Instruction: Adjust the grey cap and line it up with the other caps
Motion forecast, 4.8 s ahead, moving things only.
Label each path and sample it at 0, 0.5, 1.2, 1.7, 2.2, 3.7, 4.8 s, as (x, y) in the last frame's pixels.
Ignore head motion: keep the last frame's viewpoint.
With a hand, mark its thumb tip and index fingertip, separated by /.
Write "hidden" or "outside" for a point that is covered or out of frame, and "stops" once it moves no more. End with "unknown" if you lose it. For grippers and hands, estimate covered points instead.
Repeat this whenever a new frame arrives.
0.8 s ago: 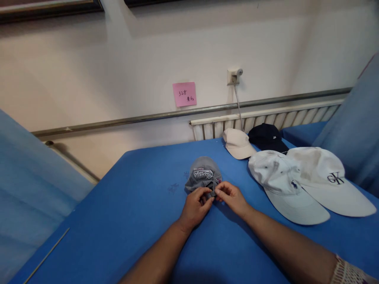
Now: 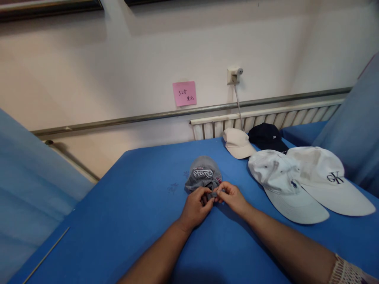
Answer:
left hand: (213, 200)/(214, 196) (213, 198)/(213, 194) (214, 199)/(214, 193) (211, 194)/(210, 188) (214, 197)/(211, 190) (210, 195)/(209, 187) (212, 197)/(208, 201)
right hand: (215, 191)/(219, 193) (217, 188)/(219, 192) (217, 188)/(216, 193) (214, 197)/(210, 186) (215, 196)/(214, 192) (214, 194)/(212, 190) (213, 200)/(209, 196)

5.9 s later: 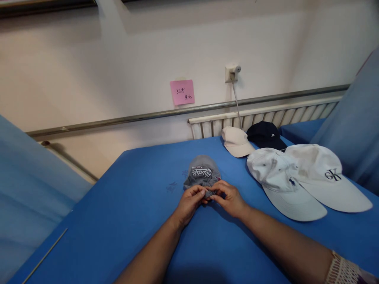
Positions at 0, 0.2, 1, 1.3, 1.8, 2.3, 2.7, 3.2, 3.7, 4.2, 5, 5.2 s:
left hand: (207, 191)/(209, 195) (208, 192)/(206, 196) (209, 195)/(209, 190) (209, 195)/(207, 192) (211, 199)/(210, 192) (211, 196)/(209, 193) (211, 197)/(210, 193) (213, 199)/(210, 192) stops
right hand: (212, 196)/(209, 191) (212, 197)/(208, 191) (213, 196)/(213, 190) (214, 195)/(213, 195) (215, 194)/(216, 196) (215, 193)/(217, 196) (215, 190)/(218, 193) (215, 190)/(217, 192) stops

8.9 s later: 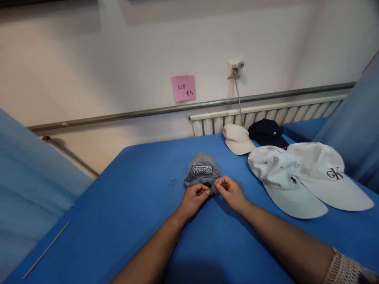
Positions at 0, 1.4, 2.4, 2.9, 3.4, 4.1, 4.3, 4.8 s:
grey baseball cap with white Always lettering: (202, 170) (202, 170) (205, 181) (206, 182) (205, 192) (203, 202) (203, 205) (202, 206)
left hand: (211, 192)/(210, 195) (214, 197)/(216, 198) (199, 187)/(201, 186) (200, 191)/(200, 191) (192, 186)/(193, 185) (186, 189)/(190, 187) (183, 189)/(188, 187) (179, 189)/(182, 185)
right hand: (216, 185)/(218, 187) (215, 189)/(216, 184) (216, 199)/(217, 205) (217, 185)/(218, 190) unknown

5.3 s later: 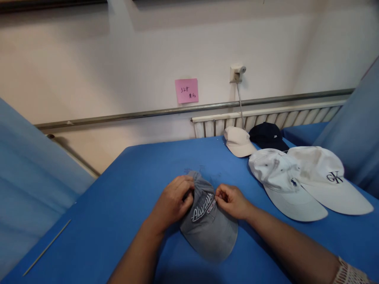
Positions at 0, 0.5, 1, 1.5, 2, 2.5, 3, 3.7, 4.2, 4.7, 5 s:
grey baseball cap with white Always lettering: (207, 216) (201, 222) (204, 221) (205, 221) (207, 220) (206, 219) (207, 221) (206, 221) (208, 223) (209, 226) (210, 220)
left hand: (189, 193)/(196, 192) (186, 185)/(191, 179) (193, 185)/(193, 180) (195, 184)/(195, 180) (198, 186)/(199, 181) (195, 182)/(196, 178) (203, 191)/(206, 185) (197, 192)/(197, 192) (203, 198)/(207, 192) (204, 202)/(205, 202) (188, 181)/(188, 184)
right hand: (217, 199)/(218, 200) (218, 213)/(217, 214) (220, 209)/(222, 211) (217, 193)/(217, 189) (214, 188)/(212, 174) (226, 175)/(227, 170) (208, 193)/(202, 186) (210, 188)/(208, 184) (211, 187)/(210, 182) (213, 191)/(211, 187) (216, 188)/(215, 184)

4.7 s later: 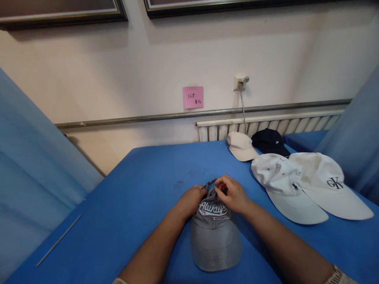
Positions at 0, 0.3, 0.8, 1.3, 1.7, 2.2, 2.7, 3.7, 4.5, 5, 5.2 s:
grey baseball cap with white Always lettering: (214, 223) (215, 218) (216, 219) (215, 225) (214, 223) (214, 221) (214, 209) (213, 205) (215, 210) stops
left hand: (209, 201)/(209, 201) (194, 181)/(194, 183) (198, 190)/(203, 189) (203, 200)/(204, 199) (196, 190)/(197, 191) (191, 182)/(193, 177) (196, 188)/(197, 182) (195, 187)/(194, 190) (200, 192)/(202, 191) (196, 184)/(196, 181) (207, 184)/(207, 173)
right hand: (218, 191)/(216, 186) (221, 188)/(220, 184) (221, 189)/(218, 186) (215, 201)/(212, 198) (216, 198)/(213, 195) (209, 182)/(207, 176) (216, 175)/(217, 170) (220, 173)/(221, 169) (216, 176)/(217, 173) stops

